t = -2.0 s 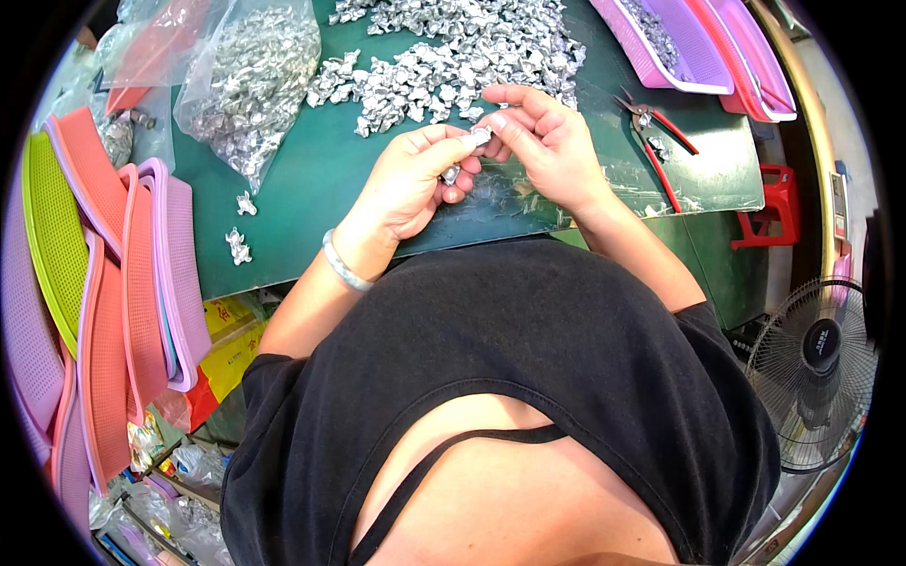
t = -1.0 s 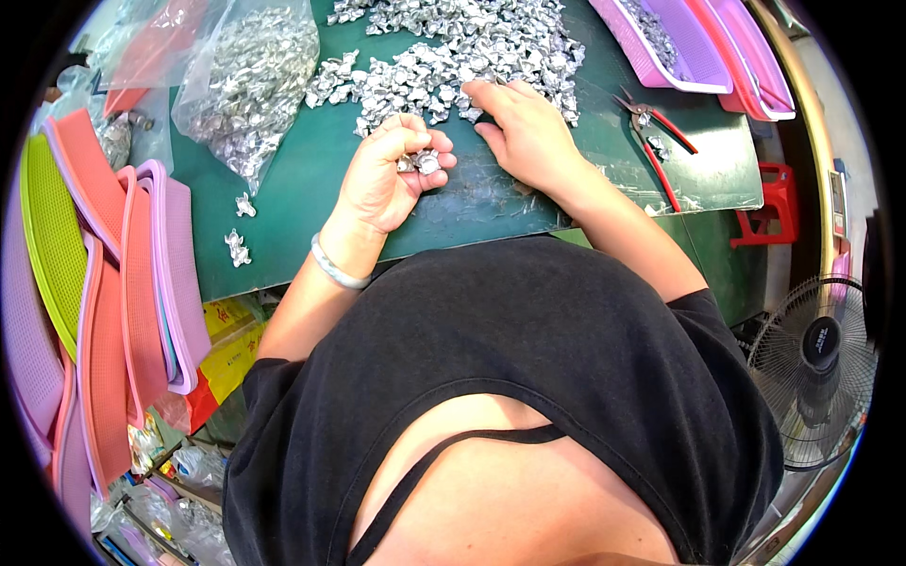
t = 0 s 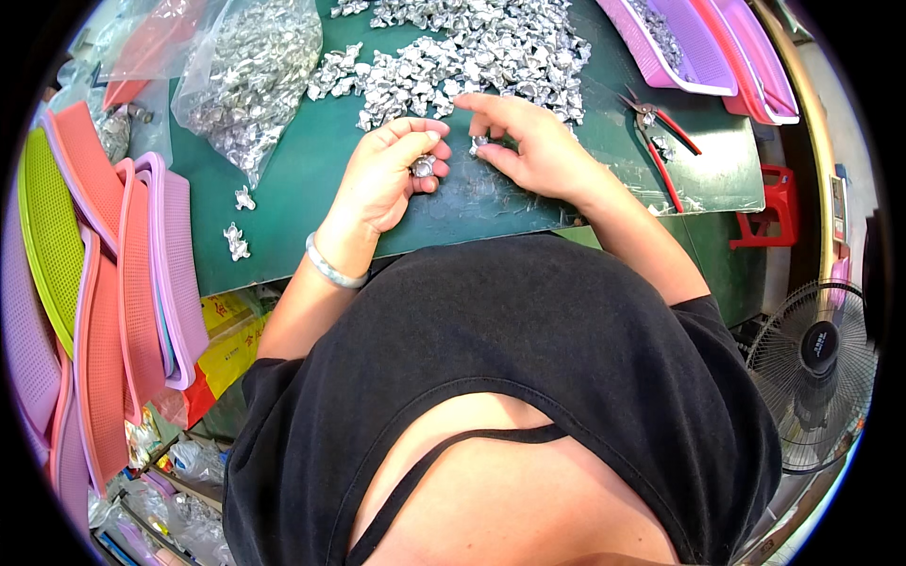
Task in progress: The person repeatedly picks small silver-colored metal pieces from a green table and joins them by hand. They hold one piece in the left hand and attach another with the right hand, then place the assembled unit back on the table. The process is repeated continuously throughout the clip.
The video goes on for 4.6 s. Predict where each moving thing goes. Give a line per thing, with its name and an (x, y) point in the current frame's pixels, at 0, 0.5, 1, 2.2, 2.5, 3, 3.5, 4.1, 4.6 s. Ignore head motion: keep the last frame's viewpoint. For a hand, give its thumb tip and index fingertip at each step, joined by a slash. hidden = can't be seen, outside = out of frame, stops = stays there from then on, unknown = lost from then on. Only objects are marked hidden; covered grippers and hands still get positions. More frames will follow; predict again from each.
handful of silver metal pieces: (422, 166) (438, 175) (433, 171) (440, 163) (440, 165) (435, 164) (433, 161) (444, 167) (439, 166)
small silver metal piece: (478, 143) (469, 137) (461, 136) hidden hidden hidden hidden hidden hidden
small silver metal piece: hidden hidden hidden (469, 118) (470, 121) (461, 124) (446, 145) hidden hidden
small silver metal piece: hidden hidden hidden hidden hidden (486, 112) (488, 113) (467, 122) (462, 122)
left hand: (434, 131)/(446, 132) (450, 136)/(462, 149) (438, 129)/(450, 151) (452, 126)/(465, 133) (454, 126)/(461, 140) (447, 127)/(453, 139) (439, 132)/(444, 134) (453, 127)/(462, 138) (449, 133)/(456, 135)
right hand: (487, 150)/(459, 103) (486, 136)/(471, 83) (499, 127)/(476, 94) (478, 100)/(468, 70) (484, 105)/(474, 75) (505, 121)/(486, 88) (499, 114)/(480, 90) (493, 122)/(477, 84) (524, 129)/(500, 106)

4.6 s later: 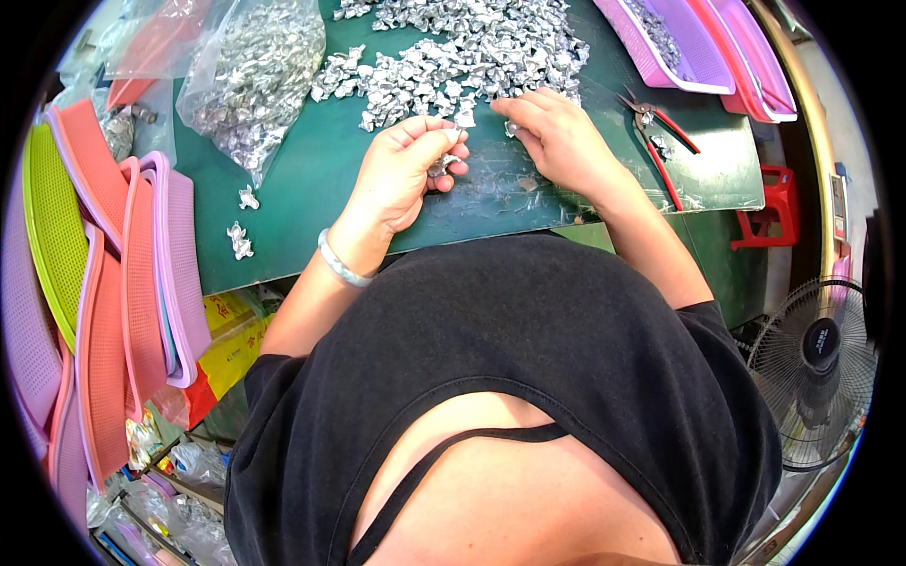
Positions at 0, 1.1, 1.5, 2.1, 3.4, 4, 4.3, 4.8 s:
handful of silver metal pieces: (440, 166) (449, 172) (442, 167) (447, 170) (454, 177) (445, 173) (443, 169) (457, 177)
small silver metal piece: (511, 129) (486, 125) (465, 130) (471, 133) hidden hidden hidden hidden
small silver metal piece: hidden hidden hidden (521, 137) (484, 137) (474, 131) (457, 150) hidden
small silver metal piece: hidden hidden hidden hidden hidden (517, 137) (512, 138) (487, 133)
left hand: (451, 132)/(457, 135) (458, 133)/(470, 145) (453, 129)/(467, 140) (460, 133)/(469, 140) (470, 133)/(478, 151) (457, 133)/(463, 148) (452, 136)/(451, 143) (470, 134)/(480, 150)
right hand: (524, 129)/(501, 107) (506, 131)/(491, 89) (523, 125)/(509, 89) (530, 132)/(504, 103) (503, 144)/(486, 100) (532, 143)/(513, 111) (524, 144)/(503, 112) (508, 141)/(497, 96)

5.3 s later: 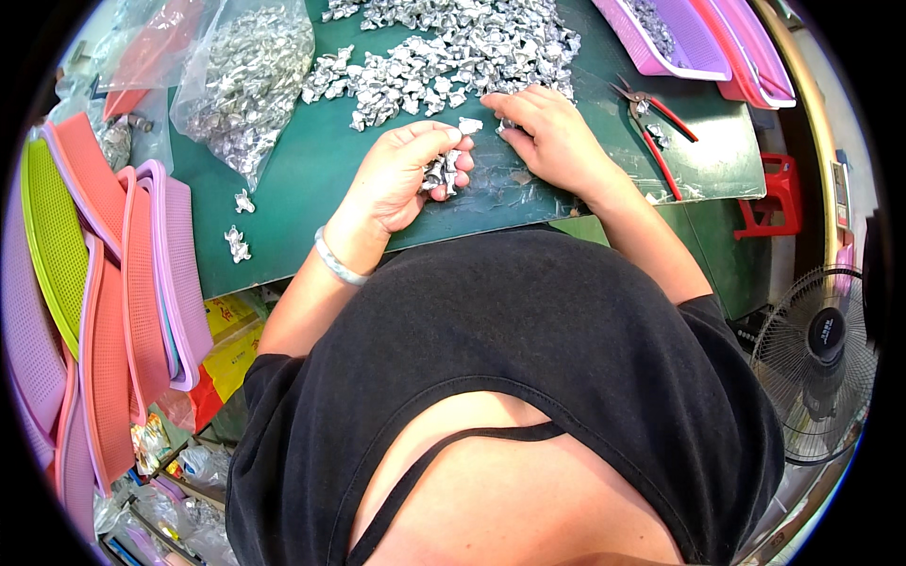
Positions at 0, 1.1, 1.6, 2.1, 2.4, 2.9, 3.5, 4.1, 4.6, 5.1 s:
handful of silver metal pieces: (442, 171) (448, 175) (447, 172) (449, 165) (440, 154) (441, 141) (424, 141) (410, 144) (412, 149) (435, 162)
small silver metal piece: (505, 125) (478, 133) (477, 134) (480, 128) (637, 10) hidden hidden hidden hidden hidden
small silver metal piece: hidden hidden hidden hidden hidden hidden (465, 137) (473, 127) (484, 121) (481, 133)
left hand: (455, 132)/(465, 142) (466, 136)/(471, 139) (464, 133)/(470, 134) (456, 123)/(471, 131) (430, 112)/(464, 124) (430, 112)/(456, 104) (414, 113)/(437, 99) (405, 109)/(433, 103) (404, 121)/(435, 93) (419, 120)/(463, 112)
right hand: (510, 133)/(491, 101) (497, 133)/(484, 96) (498, 135)/(483, 96) (503, 128)/(491, 92) (646, 29)/(653, 5) (501, 136)/(492, 97) (478, 144)/(482, 98) (496, 134)/(499, 77) (507, 126)/(520, 66) (508, 134)/(519, 72)

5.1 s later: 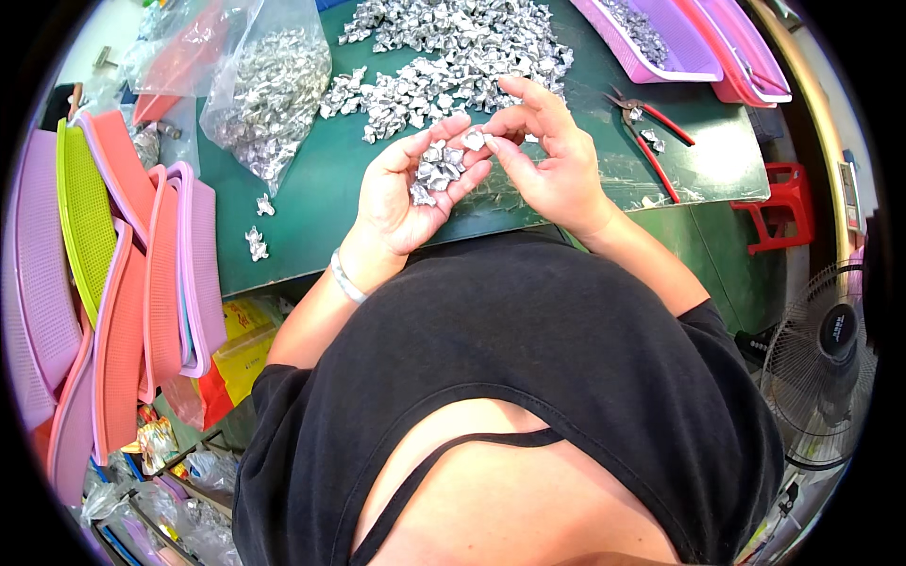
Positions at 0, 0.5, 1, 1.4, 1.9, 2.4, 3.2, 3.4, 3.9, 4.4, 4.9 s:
handful of silver metal pieces: (436, 170) (436, 160) (296, 48) hidden hidden hidden hidden hidden hidden hidden hidden
small silver metal piece: hidden hidden (504, 137) (504, 137) (504, 137) (504, 137) (479, 140) (475, 133) (469, 133) (468, 136) (443, 169)
left hand: (421, 132)/(461, 124) (421, 124)/(459, 116) (302, 12)/(312, 8) (232, 49)/(237, 50) (235, 26)/(240, 29) (371, 91)/(371, 65) (473, 137)/(484, 154) (462, 133)/(474, 150) (456, 132)/(471, 150) (455, 138)/(468, 148) (450, 151)/(462, 141)
right hand: (500, 142)/(503, 83) (507, 136)/(507, 84) (526, 135)/(522, 99) (527, 142)/(523, 110) (526, 132)/(522, 107) (529, 141)/(517, 100) (498, 143)/(485, 102) (502, 117)/(494, 75) (501, 129)/(482, 100) (502, 128)/(484, 96) (499, 129)/(477, 104)

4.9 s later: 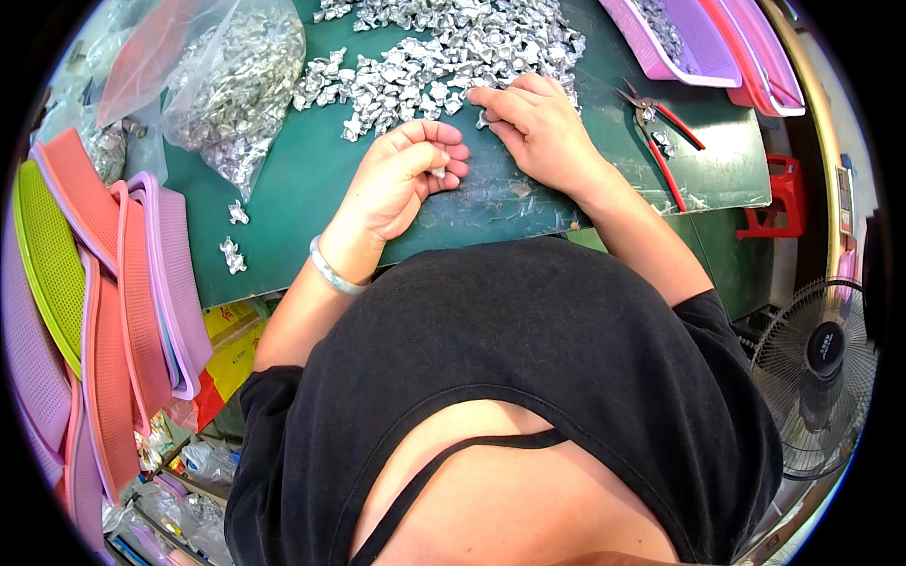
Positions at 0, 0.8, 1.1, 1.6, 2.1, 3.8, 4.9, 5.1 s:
small silver metal piece: (483, 119) (466, 129) (466, 133) (470, 134) (657, 10) hidden hidden hidden
small bunch of silver metal pieces: hidden hidden hidden hidden hidden (438, 160) (455, 166) (456, 165)
left hand: (445, 149)/(458, 137) (448, 133)/(460, 147) (451, 136)/(459, 147) (457, 140)/(465, 147) outside (451, 123)/(456, 132) (472, 125)/(480, 136) (471, 126)/(479, 136)
right hand: (499, 123)/(477, 94) (496, 125)/(474, 91) (497, 128)/(475, 98) (497, 120)/(476, 99) (495, 118)/(473, 90) (521, 132)/(512, 76) (514, 135)/(514, 71) (512, 139)/(511, 70)

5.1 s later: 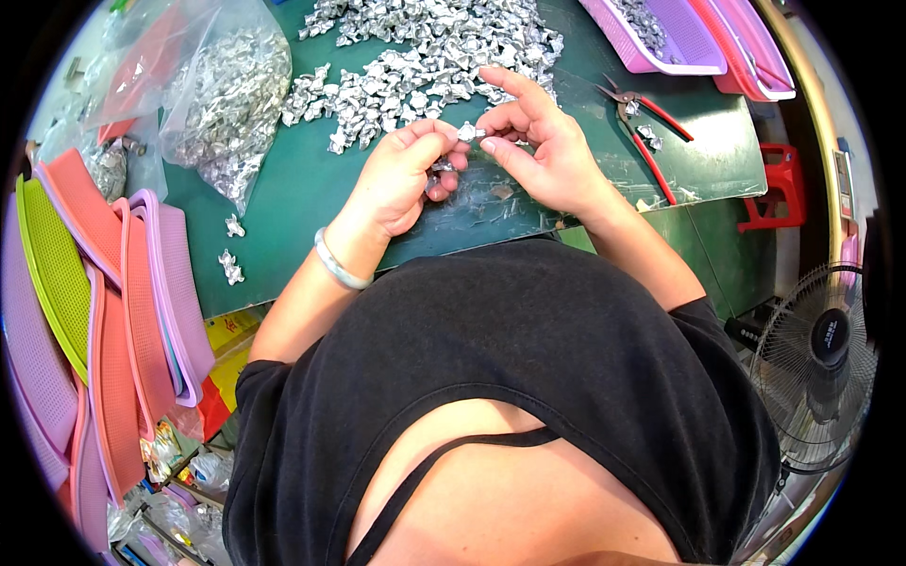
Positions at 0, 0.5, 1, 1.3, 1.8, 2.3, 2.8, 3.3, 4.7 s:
small silver metal piece: hidden hidden hidden hidden (459, 120) (454, 117) (436, 148) hidden hidden
small silver metal piece: hidden hidden hidden hidden hidden (487, 111) (482, 120) (476, 123) (439, 138)
left hand: (450, 133)/(458, 142) (453, 133)/(460, 138) (428, 132)/(437, 134) (430, 127)/(450, 132) (438, 121)/(454, 133) (435, 122)/(450, 135) (425, 133)/(440, 126) (447, 126)/(466, 139) (423, 133)/(437, 126)
right hand: (491, 143)/(485, 75) (488, 144)/(483, 81) (476, 97)/(442, 63) (473, 98)/(440, 64) (479, 128)/(455, 74) (495, 116)/(472, 85) (497, 115)/(477, 82) (490, 110)/(478, 66) (495, 126)/(470, 93)

